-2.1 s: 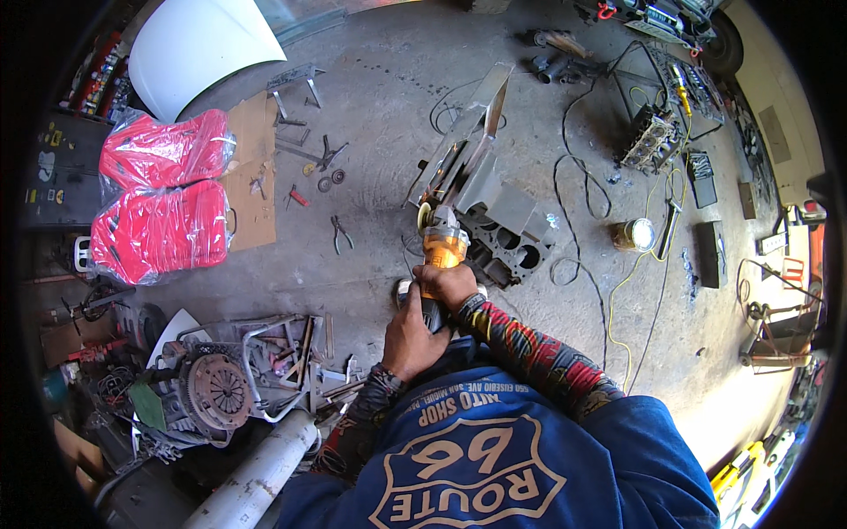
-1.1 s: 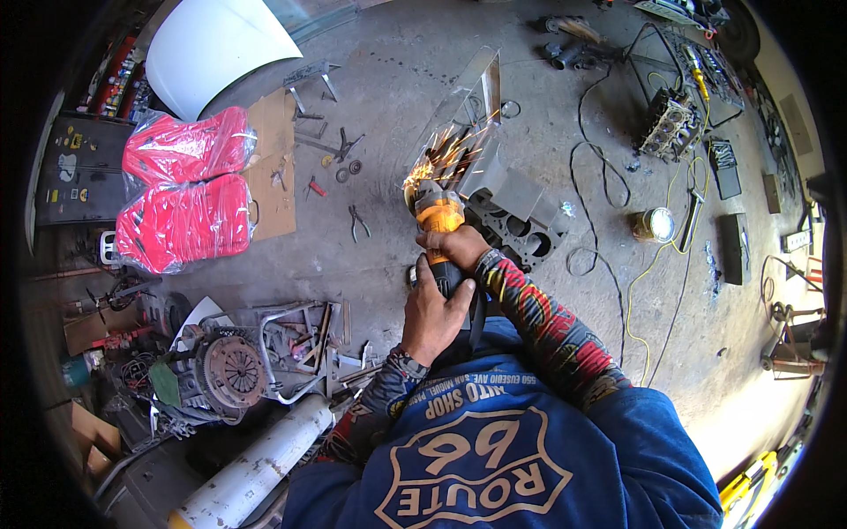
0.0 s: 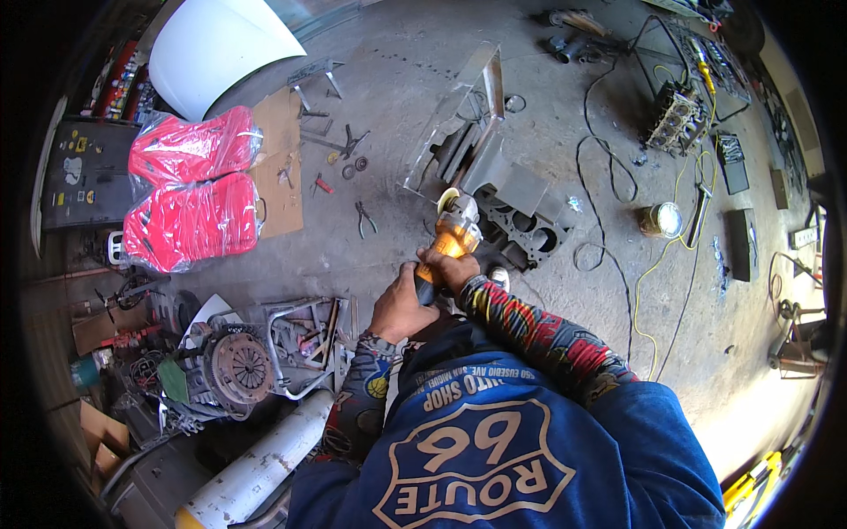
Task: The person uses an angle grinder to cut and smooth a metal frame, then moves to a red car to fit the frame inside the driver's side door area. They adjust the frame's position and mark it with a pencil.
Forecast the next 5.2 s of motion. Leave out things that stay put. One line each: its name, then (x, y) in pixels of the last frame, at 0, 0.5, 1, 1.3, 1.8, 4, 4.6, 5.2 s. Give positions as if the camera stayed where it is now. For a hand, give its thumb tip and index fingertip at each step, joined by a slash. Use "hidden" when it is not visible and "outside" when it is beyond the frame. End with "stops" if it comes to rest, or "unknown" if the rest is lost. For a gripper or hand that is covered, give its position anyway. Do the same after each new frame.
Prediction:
orange angle grinder: (449, 243) (396, 244) (407, 248) (408, 237) (431, 203) (442, 181) (433, 213) (471, 174)
left hand: (436, 303)/(415, 269) (379, 280)/(370, 254) (378, 283)/(375, 251) (388, 295)/(374, 250) (432, 267)/(412, 231) (456, 239)/(428, 218) (451, 274)/(415, 255) (482, 240)/(447, 189)
right hand: (421, 252)/(437, 257) (370, 254)/(386, 258) (385, 250)/(394, 255) (383, 251)/(394, 246) (406, 224)/(436, 217) (420, 203)/(451, 192) (419, 227)/(420, 229) (460, 177)/(452, 186)

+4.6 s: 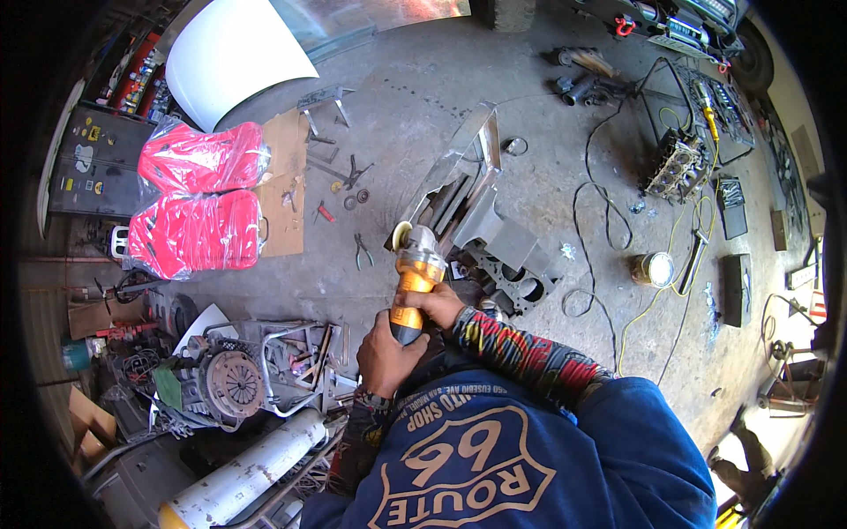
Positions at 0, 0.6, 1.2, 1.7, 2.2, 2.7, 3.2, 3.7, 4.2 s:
orange angle grinder: (416, 279) (454, 243) (446, 241) (444, 243) (442, 258) (436, 272) (429, 281) (433, 284) (429, 276)
left hand: (427, 336)/(396, 316) (458, 308)/(429, 258) (457, 311)/(422, 260) (458, 313)/(421, 267) (468, 327)/(423, 284) (466, 338)/(419, 299) (455, 342)/(411, 309) (444, 334)/(427, 306) (453, 327)/(430, 303)
right hand: (401, 293)/(404, 290) (444, 244)/(437, 249) (436, 247)/(431, 252) (435, 250)/(430, 256) (434, 266)/(430, 275) (429, 281)/(425, 280) (421, 292)/(421, 290) (419, 294)/(427, 289) (421, 288)/(418, 282)

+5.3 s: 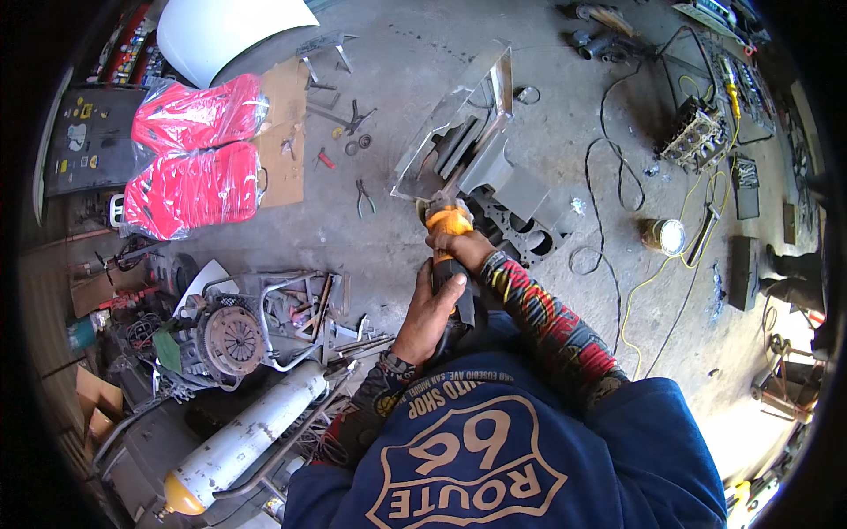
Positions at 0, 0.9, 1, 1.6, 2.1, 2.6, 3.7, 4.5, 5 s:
orange angle grinder: (449, 229) (440, 211) (442, 211) (428, 209) (432, 192) (420, 212) (427, 180) (399, 247) (429, 214)
left hand: (465, 279)/(451, 259) (453, 250)/(449, 243) (454, 252)/(450, 245) (426, 282)/(395, 234) (427, 264)/(399, 213) (420, 290)/(389, 231) (424, 241)/(408, 204) (399, 313)/(383, 281) (423, 279)/(402, 247)
right hand: (433, 242)/(438, 244) (416, 223)/(422, 226) (419, 225)/(423, 227) (408, 215)/(407, 221) (415, 190)/(410, 192) (400, 214)/(396, 218) (395, 199)/(445, 191) (370, 274)/(403, 254) (396, 246)/(440, 222)

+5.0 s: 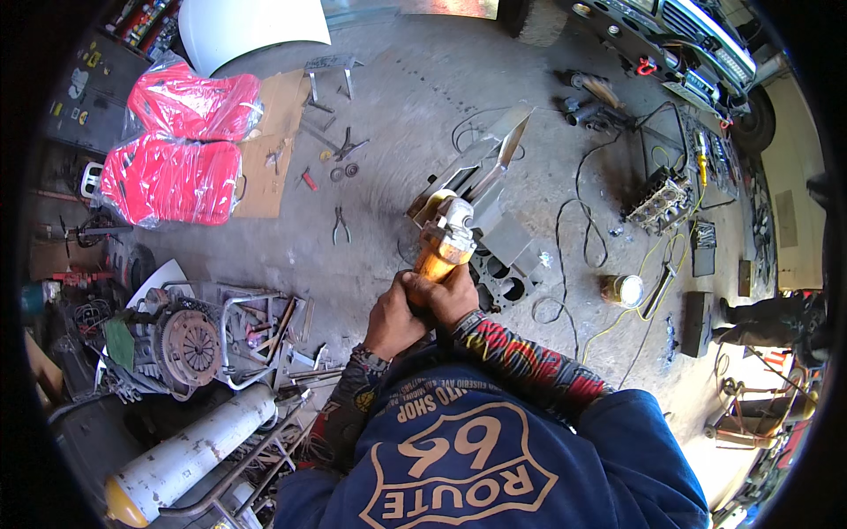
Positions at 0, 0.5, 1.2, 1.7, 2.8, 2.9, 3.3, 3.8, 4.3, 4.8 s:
orange angle grinder: (443, 251) (460, 220) (454, 215) (452, 208) (400, 293) (405, 291) (429, 259) (431, 267) (434, 262) (397, 272)
left hand: (432, 311)/(413, 279) (442, 270)/(427, 229) (447, 271)/(437, 245) (448, 262)/(441, 240) (403, 348)/(381, 310) (405, 344)/(383, 306) (412, 322)/(394, 277) (416, 317)/(403, 287) (421, 317)/(406, 279) (356, 308)/(362, 265)
right hand: (411, 276)/(447, 260) (437, 230)/(445, 218) (427, 231)/(466, 225) (425, 220)/(465, 223) (382, 311)/(377, 312) (393, 299)/(386, 303) (416, 265)/(415, 266) (431, 266)/(427, 264) (429, 262)/(424, 260) (374, 273)/(378, 273)

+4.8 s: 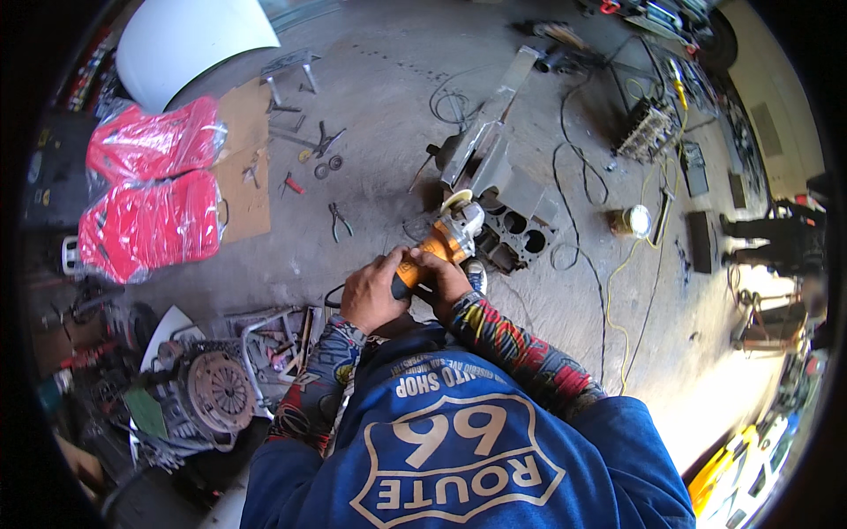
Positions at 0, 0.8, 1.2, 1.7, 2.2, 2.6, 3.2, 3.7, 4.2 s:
orange angle grinder: (441, 245) (420, 231) (410, 249) (379, 258) (346, 242) (307, 195) (330, 179) (350, 173) (343, 178)
welded metal frame: (486, 123) (486, 123) (486, 123) (486, 123) (486, 123) (486, 123) (486, 123) (486, 123) (467, 164)
left hand: (406, 295)/(402, 247) (375, 255)/(394, 217) (364, 276)/(382, 235) (333, 303)/(332, 282) (326, 305)/(329, 294) (305, 234)/(312, 232) (335, 199)/(331, 204) (350, 192)/(341, 189) (348, 196)/(341, 191)
right hand: (418, 251)/(416, 252) (409, 219)/(408, 222) (400, 233)/(395, 236) (375, 241)/(377, 247) (335, 247)/(332, 246) (321, 219)/(334, 219) (396, 274)/(403, 274) (444, 230)/(462, 235) (461, 217)/(466, 222)

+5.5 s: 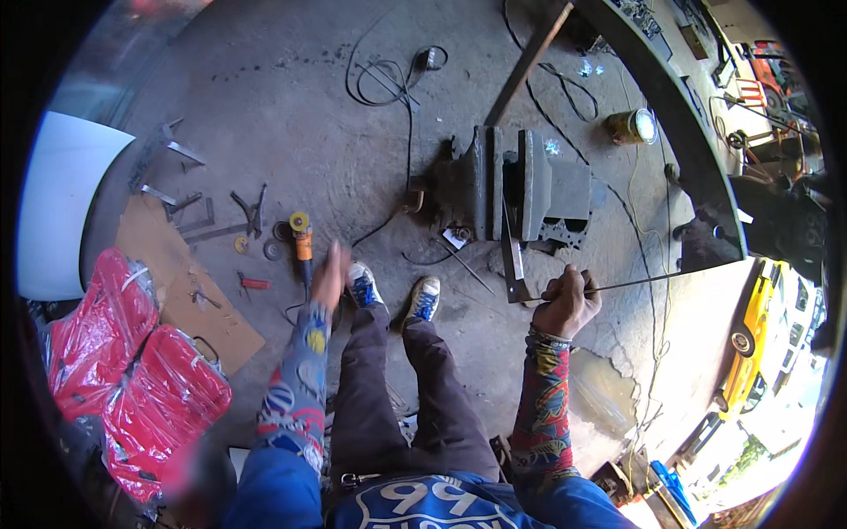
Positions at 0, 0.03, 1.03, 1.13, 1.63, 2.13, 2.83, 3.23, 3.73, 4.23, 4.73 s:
welded metal frame: (615, 165) (618, 168) hidden hidden (703, 525) (664, 512) (649, 473) (661, 464) (694, 485) (687, 506) (655, 518)
left hand: (334, 241)/(350, 250) (327, 268)/(340, 279) (268, 338)/(275, 348) (265, 344)/(266, 349) (299, 226)/(300, 243) (561, 312)/(536, 306) (694, 302)/(689, 291) (706, 378)/(699, 371) (708, 418)/(701, 415) (676, 465)/(667, 460) (651, 488)/(648, 490)
right hand: (578, 261)/(568, 288) (582, 265)/(572, 291) (764, 373)/(745, 383) (744, 444)/(724, 452) (639, 497)/(627, 498) (610, 502)/(598, 505) (627, 467)/(614, 468) (647, 458)/(637, 457) (675, 480)/(673, 478) (667, 505)/(667, 504) (659, 517)/(657, 516)

